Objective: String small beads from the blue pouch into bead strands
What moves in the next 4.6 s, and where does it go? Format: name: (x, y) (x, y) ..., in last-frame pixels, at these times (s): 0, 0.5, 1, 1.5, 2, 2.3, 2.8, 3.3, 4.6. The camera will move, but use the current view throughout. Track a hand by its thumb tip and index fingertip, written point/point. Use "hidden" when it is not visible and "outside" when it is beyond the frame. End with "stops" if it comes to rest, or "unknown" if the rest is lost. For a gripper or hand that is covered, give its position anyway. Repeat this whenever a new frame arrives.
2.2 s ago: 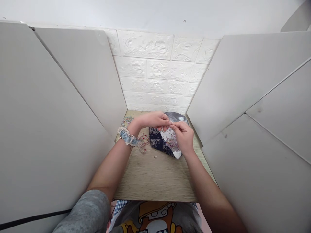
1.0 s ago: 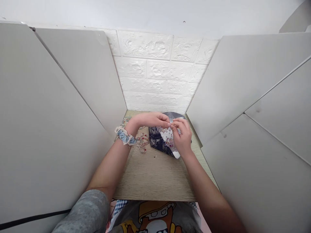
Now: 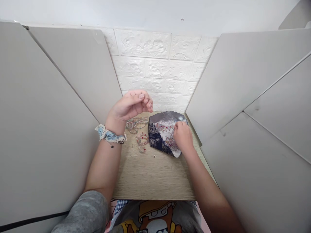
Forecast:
thin clear beading string: (158, 115) (161, 115) (172, 120) (166, 120) (164, 121) (165, 121) (168, 121) stops
left hand: (145, 92)/(146, 103) (153, 110)/(144, 119) (177, 121)/(179, 121) (167, 120)/(164, 125) (166, 123)/(162, 128) (167, 123)/(165, 127) (169, 123)/(166, 126) stops
right hand: (177, 127)/(175, 128) (179, 120)/(176, 122) (175, 122)/(172, 123) (169, 133)/(167, 135) (168, 134)/(167, 137) (169, 124)/(168, 125) (171, 123)/(171, 122) stops

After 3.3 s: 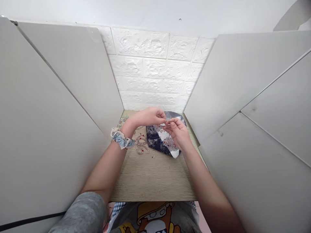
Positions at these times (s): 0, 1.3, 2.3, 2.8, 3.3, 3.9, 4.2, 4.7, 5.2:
left hand: (166, 122)/(165, 125) (167, 123)/(165, 126) (173, 123)/(169, 128) (162, 120)/(162, 123) (149, 106)/(141, 115) (146, 99)/(141, 108) (152, 115)/(143, 121) (173, 117)/(175, 126) (168, 119)/(165, 123)
right hand: (172, 122)/(171, 122) (171, 122)/(171, 123) (170, 123)/(169, 124) (180, 119)/(179, 122) (187, 118)/(186, 121) (186, 118)/(185, 121) (184, 118)/(182, 120) (170, 124)/(167, 125) (168, 127)/(165, 128)

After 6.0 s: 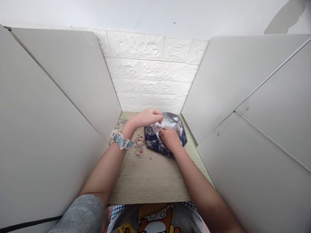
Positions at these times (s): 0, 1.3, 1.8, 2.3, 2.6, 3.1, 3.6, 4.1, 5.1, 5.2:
thin clear beading string: (162, 118) (165, 121) (168, 121) stops
left hand: (161, 120)/(160, 124) (168, 122)/(165, 127) (169, 122)/(166, 128) (167, 124)/(166, 128) (166, 124)/(165, 129) (166, 124)/(164, 128) (167, 124)/(164, 128) (168, 124)/(164, 129) (168, 123)/(167, 128) (168, 123)/(167, 128)
right hand: (161, 134)/(160, 134) (169, 124)/(169, 122) (172, 122)/(172, 121) stops

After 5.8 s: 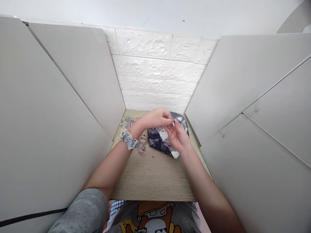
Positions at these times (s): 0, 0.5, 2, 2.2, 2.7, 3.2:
left hand: (172, 122)/(168, 126) (174, 122)/(168, 127) (162, 120)/(155, 123) (157, 109)/(150, 118) (153, 113)/(151, 121) (179, 117)/(181, 123)
right hand: (175, 121)/(175, 121) (175, 121)/(175, 121) (187, 120)/(188, 122) (190, 120)/(191, 122) (188, 120)/(189, 122) (172, 121)/(171, 121)

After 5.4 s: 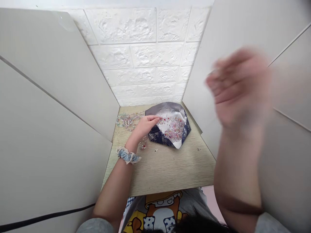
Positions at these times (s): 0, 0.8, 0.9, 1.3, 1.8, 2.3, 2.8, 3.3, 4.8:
thin clear beading string: (161, 118) (159, 118) (160, 119) (162, 119) (162, 119) (162, 119) (161, 119) (161, 119) (167, 113)
left hand: (161, 119)/(163, 121) (158, 118)/(161, 120) (159, 118)/(162, 120) (163, 119)/(165, 122) (163, 119)/(165, 124) (162, 120)/(163, 126) (162, 120)/(161, 127) (163, 119)/(162, 128) (149, 122)/(149, 123)
right hand: (218, 79)/(211, 71) (173, 123)/(171, 126) (173, 123)/(171, 126) (166, 114)/(165, 116) (165, 116)/(164, 117) (164, 117)/(164, 117) (164, 117)/(164, 117) (163, 120)/(163, 119) (186, 105)/(185, 107)

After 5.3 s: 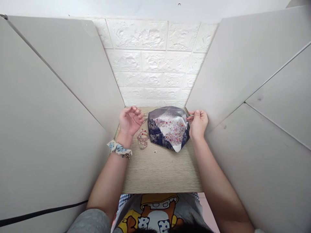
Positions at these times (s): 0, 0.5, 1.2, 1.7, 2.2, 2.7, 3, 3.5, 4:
thin clear beading string: (166, 115) (166, 113) (166, 120) (157, 114) (154, 113) (157, 115) (161, 117) stops
left hand: (133, 108)/(135, 112) (133, 107)/(136, 113) (167, 121)/(170, 123) (158, 113)/(159, 116) (156, 112)/(157, 115) (158, 114)/(158, 117) (162, 118)/(161, 120) (165, 118)/(165, 120) (164, 119)/(165, 120)
right hand: (197, 110)/(195, 113) (192, 110)/(190, 111) (167, 120)/(164, 121) (167, 127)/(165, 127) (168, 133)/(166, 137) (165, 131)/(164, 134) (169, 117)/(168, 117) stops

